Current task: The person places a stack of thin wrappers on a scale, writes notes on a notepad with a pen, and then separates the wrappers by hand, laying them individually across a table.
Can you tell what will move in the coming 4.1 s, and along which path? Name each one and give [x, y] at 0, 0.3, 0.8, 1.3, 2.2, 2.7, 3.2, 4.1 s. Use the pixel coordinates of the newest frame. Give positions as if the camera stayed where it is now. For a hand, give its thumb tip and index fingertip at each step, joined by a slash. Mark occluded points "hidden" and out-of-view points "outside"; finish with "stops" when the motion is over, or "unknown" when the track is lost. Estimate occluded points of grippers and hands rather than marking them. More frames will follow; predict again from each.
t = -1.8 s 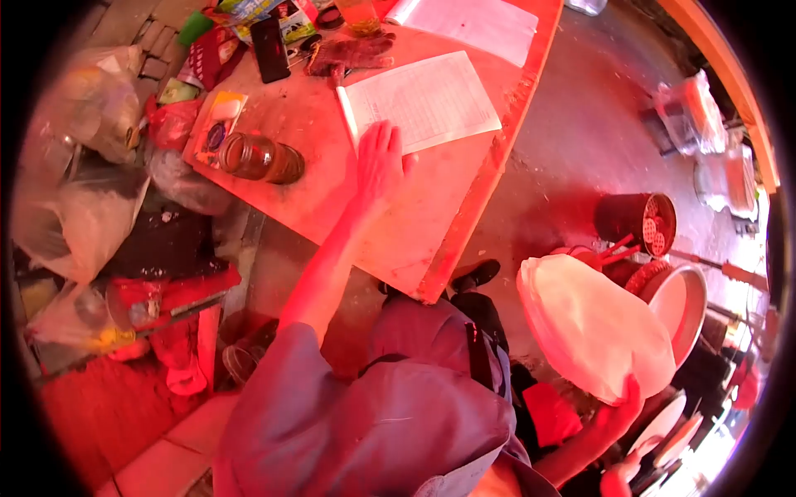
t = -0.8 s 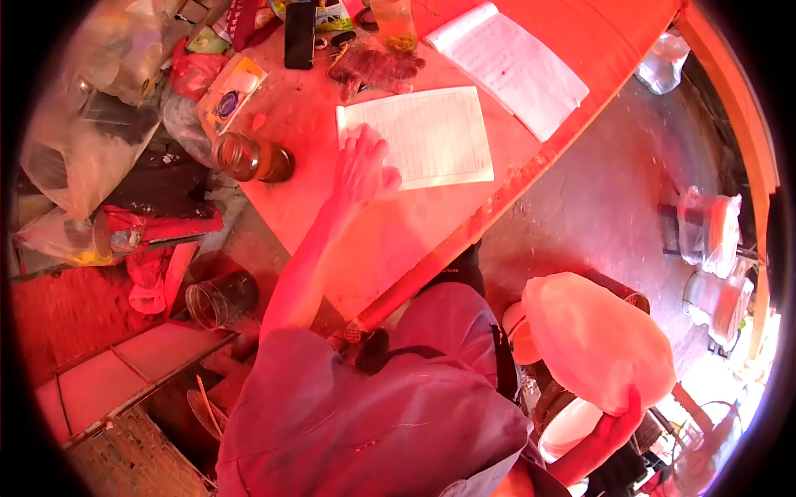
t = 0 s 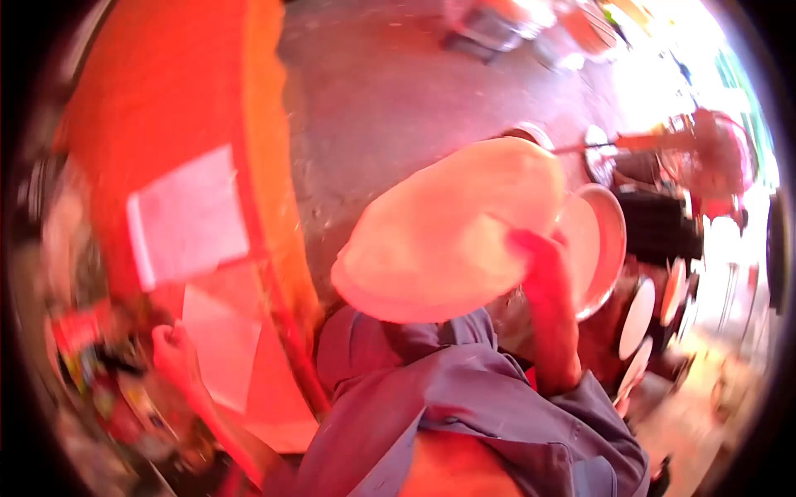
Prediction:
stack of thin round wrappers: [445, 231] [533, 129] [595, 73] [616, 52] [651, 101] [663, 130] [679, 160] [710, 263]
left hand: [178, 325]/[172, 330] [366, 155]/[366, 167] [423, 40]/[418, 47] outside [611, 43]/[607, 43] [650, 106]/[641, 107] [666, 154]/[660, 157] [708, 253]/[707, 260]
right hand: [516, 237]/[511, 212] [565, 145]/[561, 132] [610, 86]/[609, 86] [627, 63]/[627, 67] [656, 106]/[655, 113] [677, 133]/[675, 142] [698, 159]/[694, 169] [723, 281]/[721, 291]

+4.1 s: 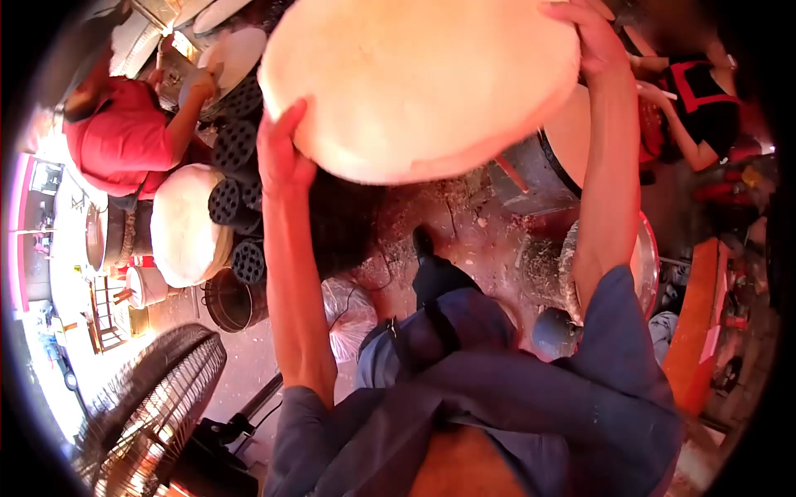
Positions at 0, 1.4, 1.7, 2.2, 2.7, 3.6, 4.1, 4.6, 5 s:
stack of thin round wrappers: [420, 77] [406, 83] [408, 77] [408, 79] [400, 84] [421, 92] [429, 216] [402, 333] [374, 412]
left hand: [306, 103]/[299, 78] [366, 97]/[392, 100] [358, 81]/[385, 79] [339, 77]/[358, 75] [323, 72]/[341, 68] [290, 67]/[331, 47] [289, 278]/[326, 247] [324, 415]/[338, 387] [318, 476]/[327, 457]
right hand: outside [495, 140]/[503, 141] [504, 84]/[476, 97] [518, 67]/[476, 66] [500, 51]/[475, 59] [525, 62]/[507, 61] [531, 193]/[511, 159] [450, 306]/[426, 284] [381, 407]/[372, 389]

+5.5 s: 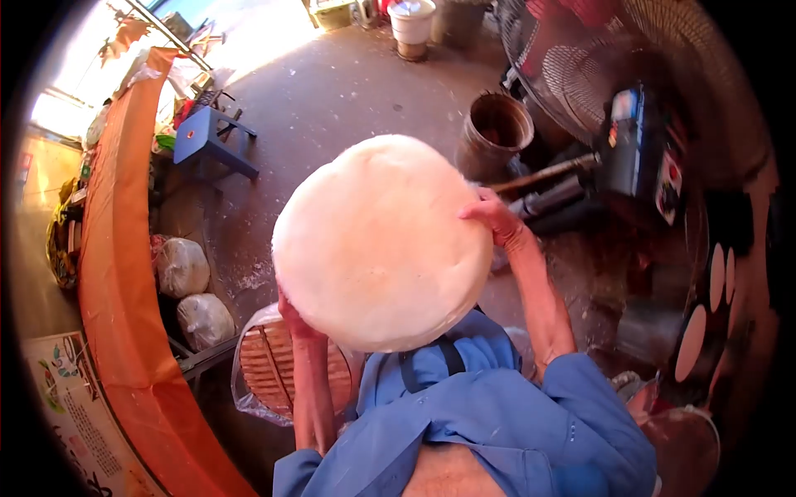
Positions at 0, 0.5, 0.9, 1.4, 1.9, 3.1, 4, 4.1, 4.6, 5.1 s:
stack of thin round wrappers: [382, 242] [296, 144] [278, 74] [301, 5] outside outside outside outside outside outside
left hand: [278, 280]/[301, 256] [211, 164]/[230, 147] [210, 81]/[225, 75] outside outside outside/[259, 1] outside stops
right hand: [461, 212]/[444, 200] [322, 71]/[315, 76] [298, 10]/[296, 18] outside outside outside outside outside outside outside

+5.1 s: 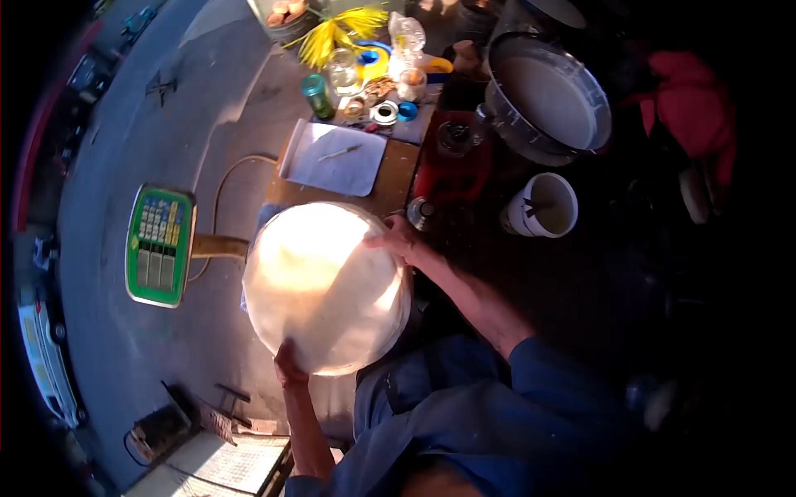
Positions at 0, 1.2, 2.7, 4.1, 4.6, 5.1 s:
stack of thin round wrappers: [327, 287] [316, 267] [349, 315] [663, 401] [697, 381] [716, 369]
left hand: [286, 339]/[296, 327] [310, 405]/[329, 397] [283, 358]/[297, 345] [678, 375]/[673, 373] [707, 359]/[703, 355] [722, 350]/[719, 348]
right hand: [369, 243]/[376, 232] [462, 223]/[472, 233] [397, 301]/[405, 280] [661, 431]/[657, 434] [697, 405]/[693, 407] [716, 388]/[713, 390]

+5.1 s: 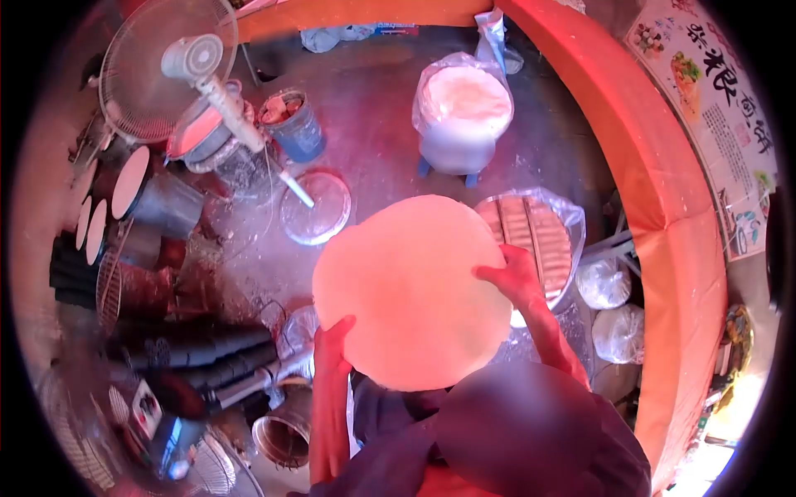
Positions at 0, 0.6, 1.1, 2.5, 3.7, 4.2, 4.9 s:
stack of thin round wrappers: [412, 292] [388, 98] [391, 37] outside outside outside hidden
left hand: [351, 320]/[347, 299] [340, 82]/[340, 82] [357, 18]/[361, 20] outside [367, 16]/[365, 19] [336, 25]/[335, 29] [288, 13]/[286, 16]
right hand: [476, 271]/[483, 261] [432, 54]/[439, 59] [422, 5]/[428, 10] outside outside outside outside

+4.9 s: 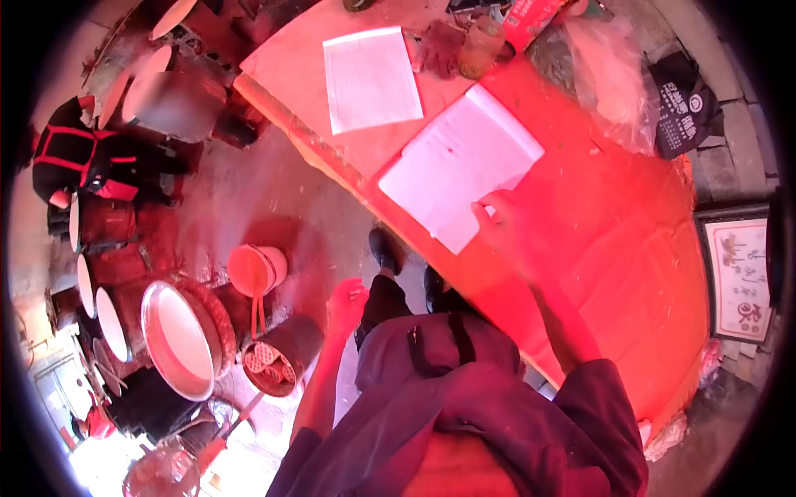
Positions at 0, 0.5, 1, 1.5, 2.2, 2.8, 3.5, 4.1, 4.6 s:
white gridded notepad: [372, 80] [372, 80] [372, 80] [364, 76] [350, 83] stops
black pen: hidden hidden hidden [387, 31] [396, 40] [394, 39] [388, 49] stops
left hand: [364, 291]/[359, 281] [318, 247]/[315, 239] [318, 197]/[313, 188] [364, 133]/[356, 107] [358, 130]/[351, 118] stops
right hand: [474, 205]/[484, 207] [412, 53]/[413, 52] [414, 37]/[422, 40] [396, 15]/[394, 15] [398, 19]/[389, 33] [373, 44]/[377, 40] [367, 55]/[369, 48] stops

